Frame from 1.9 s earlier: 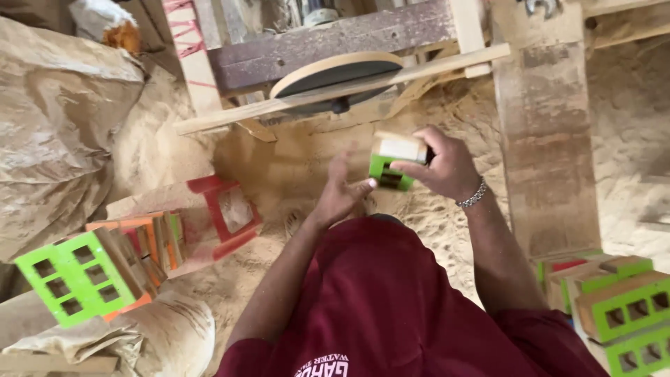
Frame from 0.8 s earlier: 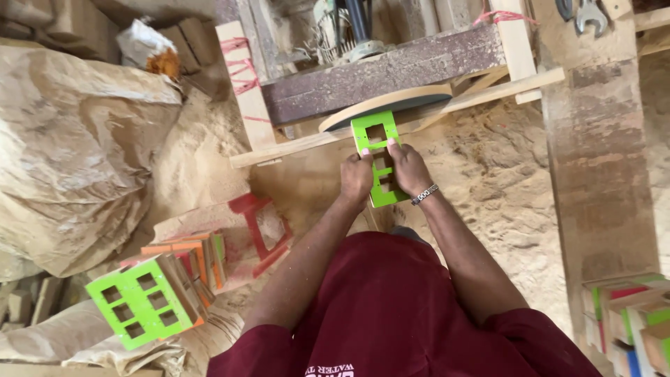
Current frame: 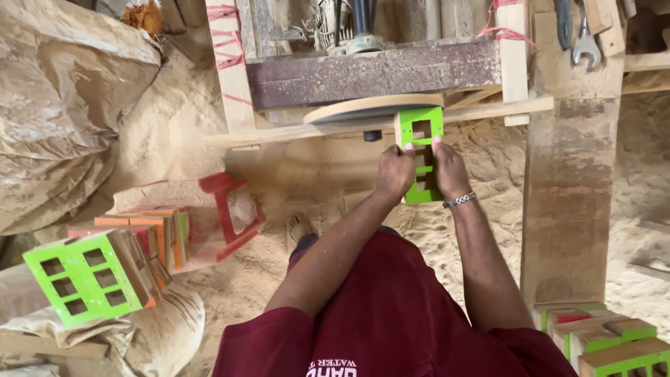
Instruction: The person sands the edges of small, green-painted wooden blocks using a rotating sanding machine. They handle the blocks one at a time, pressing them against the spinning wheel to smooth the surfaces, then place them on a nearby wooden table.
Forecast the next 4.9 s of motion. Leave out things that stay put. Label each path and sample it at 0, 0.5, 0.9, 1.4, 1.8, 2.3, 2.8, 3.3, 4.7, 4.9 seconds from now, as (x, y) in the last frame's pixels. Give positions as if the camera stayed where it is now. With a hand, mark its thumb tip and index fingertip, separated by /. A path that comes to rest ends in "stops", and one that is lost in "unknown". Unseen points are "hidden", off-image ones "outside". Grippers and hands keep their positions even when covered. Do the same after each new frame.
green-faced wooden block with three square holes: (422, 155) (448, 203) (403, 206) (344, 192) (327, 147) (341, 142) (404, 129) (436, 122) (354, 137) (365, 138)
left hand: (410, 148)/(406, 155) (426, 214)/(425, 179) (390, 227)/(386, 194) (320, 196)/(313, 185) (309, 160)/(308, 151) (325, 156)/(318, 144) (388, 142)/(379, 136) (420, 136)/(400, 145) (331, 151)/(331, 143) (347, 150)/(345, 141)
right hand: (437, 140)/(423, 149) (459, 215)/(461, 181) (419, 220)/(416, 194) (388, 190)/(386, 177) (374, 141)/(360, 159) (391, 136)/(374, 152) (455, 124)/(435, 129) (490, 119)/(468, 139) (400, 131)/(385, 151) (414, 130)/(399, 151)

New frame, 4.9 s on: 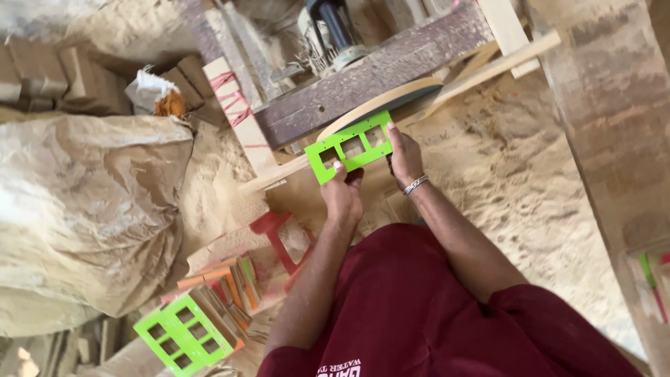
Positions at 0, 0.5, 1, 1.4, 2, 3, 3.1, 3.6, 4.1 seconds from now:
green-faced wooden block with three square holes: (351, 147) (389, 127) (436, 100) (424, 168) (373, 160) (403, 142) (407, 140) (438, 115) (423, 176)
left hand: (338, 163)/(336, 155) (377, 143)/(373, 138) (415, 131)/(420, 126) (409, 177)/(406, 160) (357, 158)/(368, 157) (389, 137)/(388, 140) (392, 134)/(393, 137) (431, 121)/(425, 117) (417, 195)/(400, 170)
right hand: (391, 124)/(388, 148) (432, 103)/(424, 127) (485, 82)/(479, 93) (432, 165)/(441, 143) (377, 139)/(378, 155) (412, 119)/(410, 136) (415, 116)/(412, 132) (452, 100)/(443, 107) (440, 183)/(443, 157)

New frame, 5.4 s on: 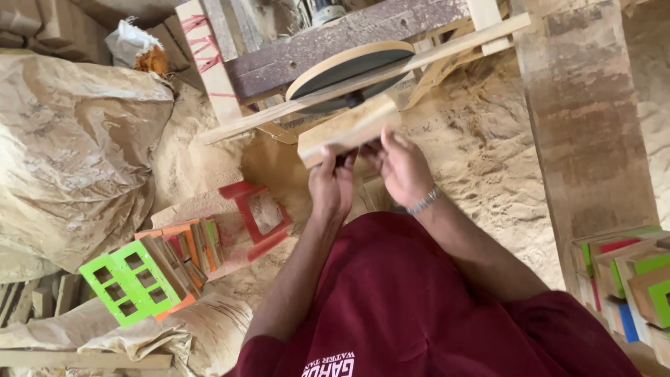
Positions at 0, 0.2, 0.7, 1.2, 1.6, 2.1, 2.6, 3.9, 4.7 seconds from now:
green-faced wooden block with three square holes: (349, 131) (329, 134) (313, 95) (365, 45) (421, 32) outside outside hidden hidden
green-faced wooden block with three square holes: (146, 278) (146, 278) (146, 278) (146, 278) (146, 278) hidden hidden (168, 243) (376, 138)
left hand: (321, 148)/(333, 138) (317, 129)/(326, 121) (303, 107)/(314, 110) (356, 90)/(369, 104) (404, 56)/(412, 68) (470, 150)/(467, 154) (369, 153)/(366, 154) (185, 235)/(168, 245) (345, 165)/(352, 169)
right hand: (389, 130)/(372, 135) (378, 103)/(362, 106) (356, 87)/(351, 99) (410, 65)/(404, 79) (461, 38)/(451, 46) outside outside (357, 161)/(351, 140) (402, 149)/(399, 133)

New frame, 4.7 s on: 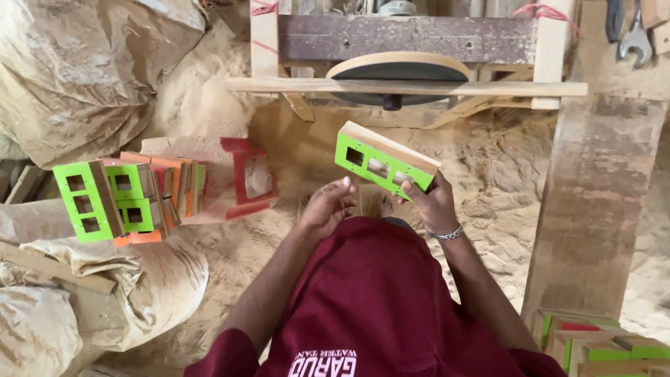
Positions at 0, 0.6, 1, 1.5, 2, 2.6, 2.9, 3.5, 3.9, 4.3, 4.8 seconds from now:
green-faced wooden block with three square holes: (385, 164) (349, 104) (364, 99) (440, 96) (475, 105) (400, 132) (356, 100) (403, 105) (445, 109) (503, 111) (442, 169)
left hand: (346, 177)/(351, 183) (324, 113)/(328, 114) (338, 115)/(340, 115) (415, 115)/(413, 117) (454, 113)/(446, 119) (366, 144)/(369, 140) (332, 115)/(335, 115) (374, 118)/(377, 119) (414, 123)/(417, 126) (450, 130)/(457, 135) (417, 162)/(418, 153)
right hand: (406, 183)/(408, 166) (393, 103)/(373, 121) (411, 99)/(391, 117) (491, 100)/(467, 119) (530, 101)/(503, 123) (449, 141)/(434, 137) (400, 101)/(388, 118) (445, 107)/(427, 130) (485, 111)/(465, 134) (547, 115)/(521, 122) (455, 159)/(454, 154)

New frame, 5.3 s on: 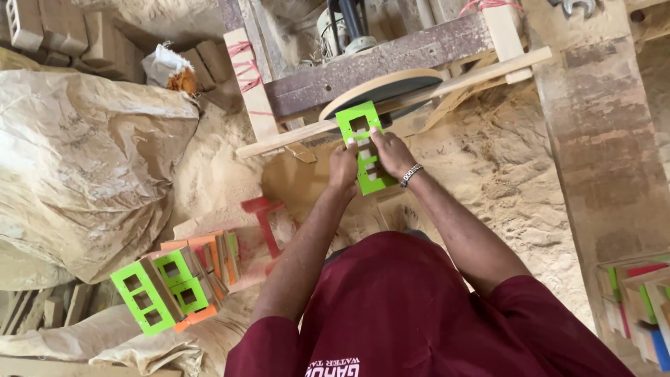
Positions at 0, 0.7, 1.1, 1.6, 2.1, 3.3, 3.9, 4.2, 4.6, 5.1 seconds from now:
green-faced wooden block with three square holes: (366, 148) (394, 129) (416, 125) (444, 156) (360, 147) (394, 128) (418, 149) (374, 162) (331, 128) (329, 130)
left hand: (353, 140)/(362, 142) (382, 122)/(385, 130) (405, 117)/(405, 125) (429, 164)/(424, 138) (346, 141)/(353, 144) (379, 115)/(373, 123) (409, 138)/(405, 123) (351, 169)/(346, 155) (315, 143)/(314, 138) (315, 144)/(315, 140)
right hand: (373, 129)/(372, 150) (405, 110)/(401, 134) (429, 104)/(420, 125) (452, 148)/(450, 127) (370, 132)/(367, 146) (405, 112)/(399, 130) (422, 127)/(429, 129) (405, 156)/(410, 132) (367, 118)/(362, 136) (367, 114)/(361, 137)

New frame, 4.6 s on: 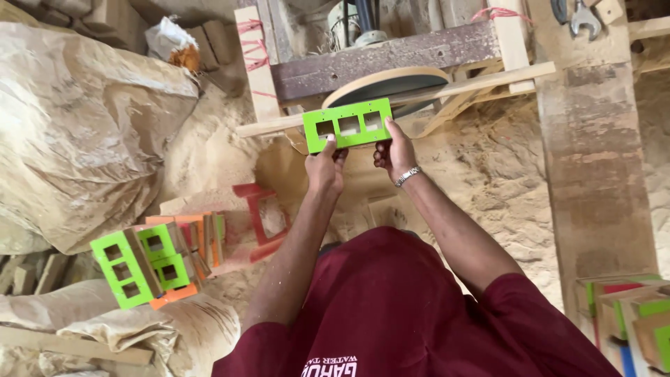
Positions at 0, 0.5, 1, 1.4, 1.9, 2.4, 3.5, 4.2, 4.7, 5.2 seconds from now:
green-faced wooden block with three square holes: (349, 125) (345, 126) (390, 117) (422, 105) (455, 103) (432, 151) (395, 126) (460, 103) (462, 145) (398, 164)
left hand: (331, 139)/(329, 133) (329, 139)/(329, 135) (375, 129)/(370, 125) (407, 120)/(401, 117) (442, 110)/(438, 111) (403, 168)/(402, 150) (383, 133)/(380, 130) (448, 113)/(443, 112) (432, 165)/(417, 146) (385, 153)/(392, 147)
right hand: (388, 118)/(380, 136) (388, 114)/(378, 137) (433, 104)/(421, 126) (470, 93)/(453, 112) (505, 85)/(488, 106) (487, 159)/(460, 148) (439, 110)/(426, 129) (506, 91)/(488, 110) (502, 145)/(501, 129) (410, 146)/(400, 151)

